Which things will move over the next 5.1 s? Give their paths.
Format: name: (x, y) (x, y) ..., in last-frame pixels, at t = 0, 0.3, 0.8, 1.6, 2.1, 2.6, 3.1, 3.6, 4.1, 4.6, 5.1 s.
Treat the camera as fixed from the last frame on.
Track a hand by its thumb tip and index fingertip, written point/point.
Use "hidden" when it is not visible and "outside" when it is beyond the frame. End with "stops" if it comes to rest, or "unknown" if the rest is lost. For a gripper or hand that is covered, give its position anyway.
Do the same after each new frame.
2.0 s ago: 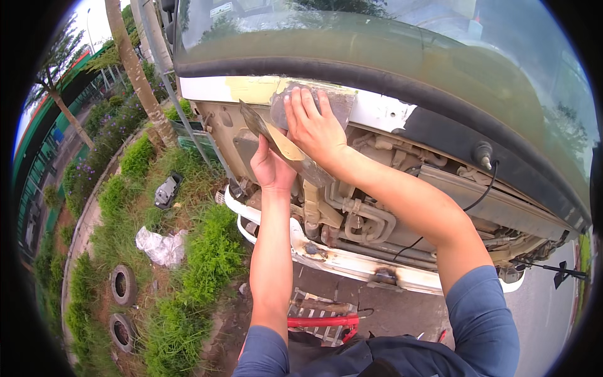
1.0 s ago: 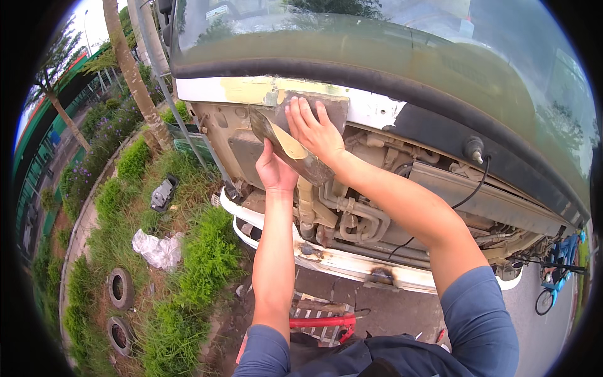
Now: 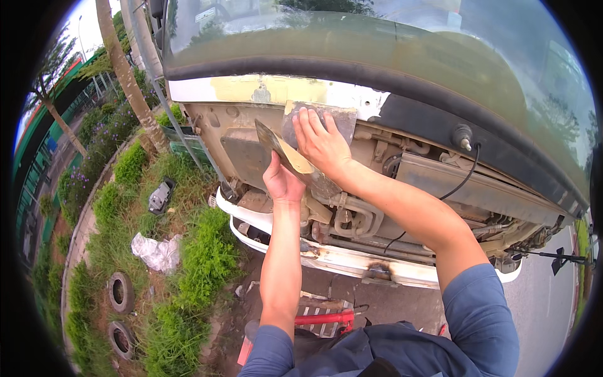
smaller gray metal putty spreader: (319, 123) (304, 104) (285, 109) (279, 116) (286, 124) (278, 122) (273, 127) (298, 121) (324, 135) (301, 157) (313, 233)
larger brown-stained metal putty spreader: (296, 161) (277, 142) (260, 148) (254, 154) (268, 153) (255, 154) (254, 164) (278, 168) (301, 183) (291, 216) (295, 259)
left hand: (270, 150)/(281, 138) (252, 133)/(262, 126) (236, 140)/(247, 129) (235, 146)/(245, 128) (243, 146)/(252, 140) (239, 147)/(247, 144) (237, 154)/(243, 153) (257, 150)/(266, 150) (280, 162)/(291, 161) (263, 211)/(273, 191) (282, 269)/(267, 258)
right hand: (307, 141)/(298, 116) (293, 120)/(285, 92) (273, 126)/(265, 99) (270, 133)/(261, 109) (277, 135)/(267, 112) (270, 139)/(261, 117) (268, 148)/(256, 125) (291, 144)/(280, 118) (316, 154)/(305, 127) (325, 173)/(316, 151) (331, 246)/(314, 231)

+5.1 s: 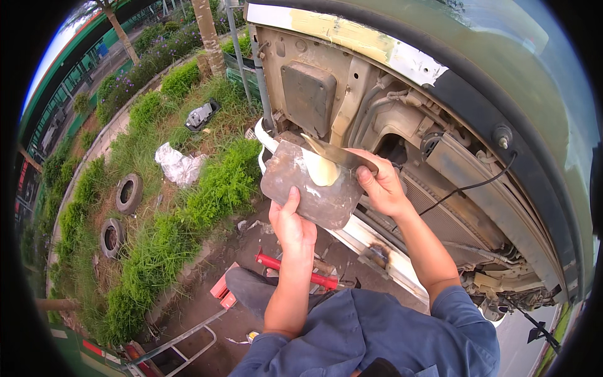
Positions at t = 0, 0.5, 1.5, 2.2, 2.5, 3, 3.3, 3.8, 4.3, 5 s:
smaller gray metal putty spreader: (339, 155) (372, 208) (383, 223) (344, 176) (318, 187) (282, 227) (301, 224) (280, 237) (293, 245) (318, 217)
larger brown-stained metal putty spreader: (311, 185) (313, 194) (320, 190) (368, 199) (381, 194) (367, 199) (344, 197) (330, 234) (334, 199) (365, 191)
left hand: (295, 188)/(285, 175) (294, 195)/(285, 181) (300, 188)/(291, 173) (360, 234)/(352, 217) (341, 228)/(324, 205) (277, 220)/(266, 201) (298, 227)/(315, 215) (285, 225)/(299, 215) (299, 227)/(314, 223) (305, 221)/(297, 208)
right hand: (352, 173)/(341, 155) (378, 213)/(365, 195) (393, 217)/(395, 197) (378, 212)/(371, 194) (390, 213)/(385, 189) (382, 204)/(378, 193) (358, 200)/(348, 188) (346, 237)/(335, 217) (346, 204)/(339, 192) (368, 210)/(361, 200)

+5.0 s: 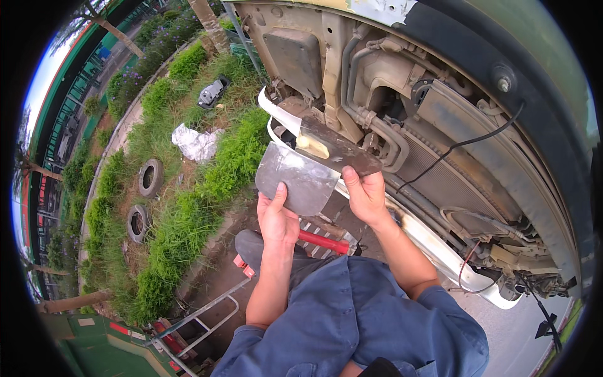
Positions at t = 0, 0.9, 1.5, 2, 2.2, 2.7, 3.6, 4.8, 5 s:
smaller gray metal putty spreader: (297, 179) (299, 180) (274, 155) (304, 164) (316, 174) (245, 165) (271, 193) (232, 193) (219, 183)
larger brown-stained metal putty spreader: (338, 150) (344, 185) (376, 171) (356, 188) (349, 184) (325, 170) (309, 167) (334, 138) (334, 131)
left hand: (282, 184)/(276, 172) (296, 186)/(283, 167) (263, 162)/(253, 142) (300, 172)/(283, 149) (309, 184)/(294, 159) (243, 181)/(220, 171) (265, 210)/(258, 201) (237, 206)/(228, 197) (207, 196)/(200, 187)
right hand: (341, 170)/(335, 159) (371, 200)/(347, 183) (382, 167)/(361, 160) (348, 180)/(333, 191) (342, 179)/(325, 184) (333, 183)/(330, 169) (322, 181)/(317, 166) (350, 144)/(345, 123) (347, 151)/(343, 127)

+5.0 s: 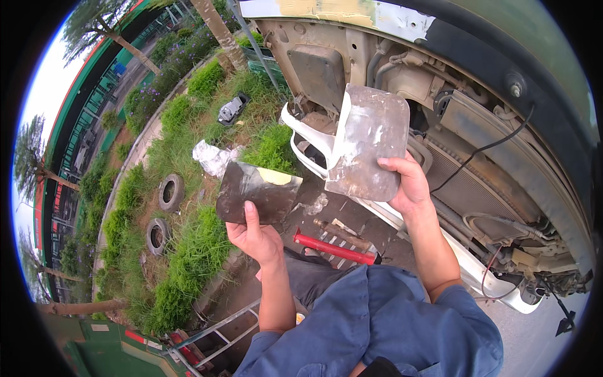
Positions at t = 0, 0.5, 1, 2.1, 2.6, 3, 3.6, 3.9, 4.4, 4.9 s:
smaller gray metal putty spreader: (257, 193) (283, 124) (276, 42) (280, 36) (272, 51) (289, 74) (269, 46) (266, 37) (269, 43) (280, 65)
larger brown-stained metal putty spreader: (368, 142) (313, 58) (299, 18) (305, 15) (298, 28) (311, 50) (298, 19) (290, 16) (295, 19) (305, 44)
left hand: (246, 206)/(238, 197) (265, 115)/(270, 107) (260, 37)/(265, 34) (264, 31)/(270, 29) (259, 47)/(264, 45) (275, 64)/(281, 63) (258, 39)/(263, 39) (253, 31)/(258, 27) (254, 37)/(261, 35) (264, 59)/(271, 58)
right hand: (381, 161)/(376, 138) (313, 81)/(293, 54) (288, 30)/(283, 13) (285, 25)/(289, 7) (279, 43)/(285, 20) (294, 61)/(297, 40) (289, 32)/(281, 11) (278, 25)/(276, 8) (277, 33)/(281, 12) (289, 55)/(290, 36)

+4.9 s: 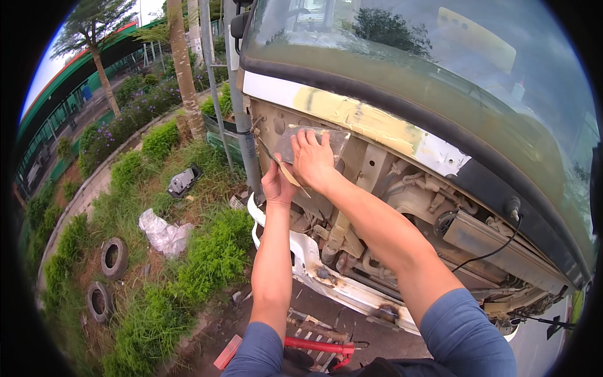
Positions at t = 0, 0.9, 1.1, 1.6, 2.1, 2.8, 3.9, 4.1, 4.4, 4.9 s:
smaller gray metal putty spreader: (285, 170) (317, 151) (315, 153) (308, 173) (349, 186) (353, 171) (349, 207) (353, 199) (366, 174) (356, 180)
larger brown-stained metal putty spreader: (313, 147) (347, 122) (344, 124) (333, 148) (378, 150) (383, 138) (372, 177) (385, 163) (396, 146) (384, 154)
left hand: (267, 159)/(276, 159) (301, 135)/(309, 137) (300, 139)/(309, 139) (293, 162)/(301, 164) (330, 168)/(336, 169) (334, 151)/(342, 152) (335, 191)/(341, 194) (339, 181)/(346, 183) (347, 157)/(354, 160) (340, 164)/(347, 169)
right hand: (293, 158)/(296, 133) (318, 136)/(333, 105) (315, 140)/(330, 109) (314, 165)/(318, 136) (363, 167)/(358, 134) (360, 155)/(366, 123) (354, 194)/(353, 166) (365, 183)/(366, 152) (369, 162)/(376, 131) (364, 170)/(364, 140)

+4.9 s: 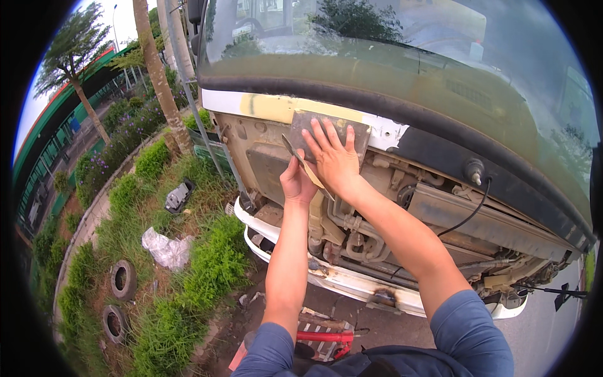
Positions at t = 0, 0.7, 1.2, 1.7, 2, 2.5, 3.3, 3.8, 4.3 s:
smaller gray metal putty spreader: (307, 169) (309, 183) (321, 173) (314, 198) (325, 241) (313, 272) (322, 277) (309, 267) (322, 278)
larger brown-stained metal putty spreader: (329, 140) (335, 147) (344, 135) (334, 169) (327, 190) (363, 204) (383, 284) (372, 258) (363, 260)
left hand: (289, 156)/(297, 160) (293, 170)/(301, 172) (301, 157)/(309, 159) (296, 185)/(305, 188) (300, 231)/(310, 213) (302, 281)/(294, 269) (312, 282)/(300, 269) (312, 283)/(294, 276) (328, 295)/(318, 287)
right hand: (312, 158)/(307, 131) (319, 167)/(311, 139) (329, 156)/(321, 127) (317, 187)/(315, 160) (340, 213)/(337, 191) (374, 227)/(368, 215) (389, 281)/(366, 274) (388, 266)/(377, 256) (382, 272)/(365, 266)

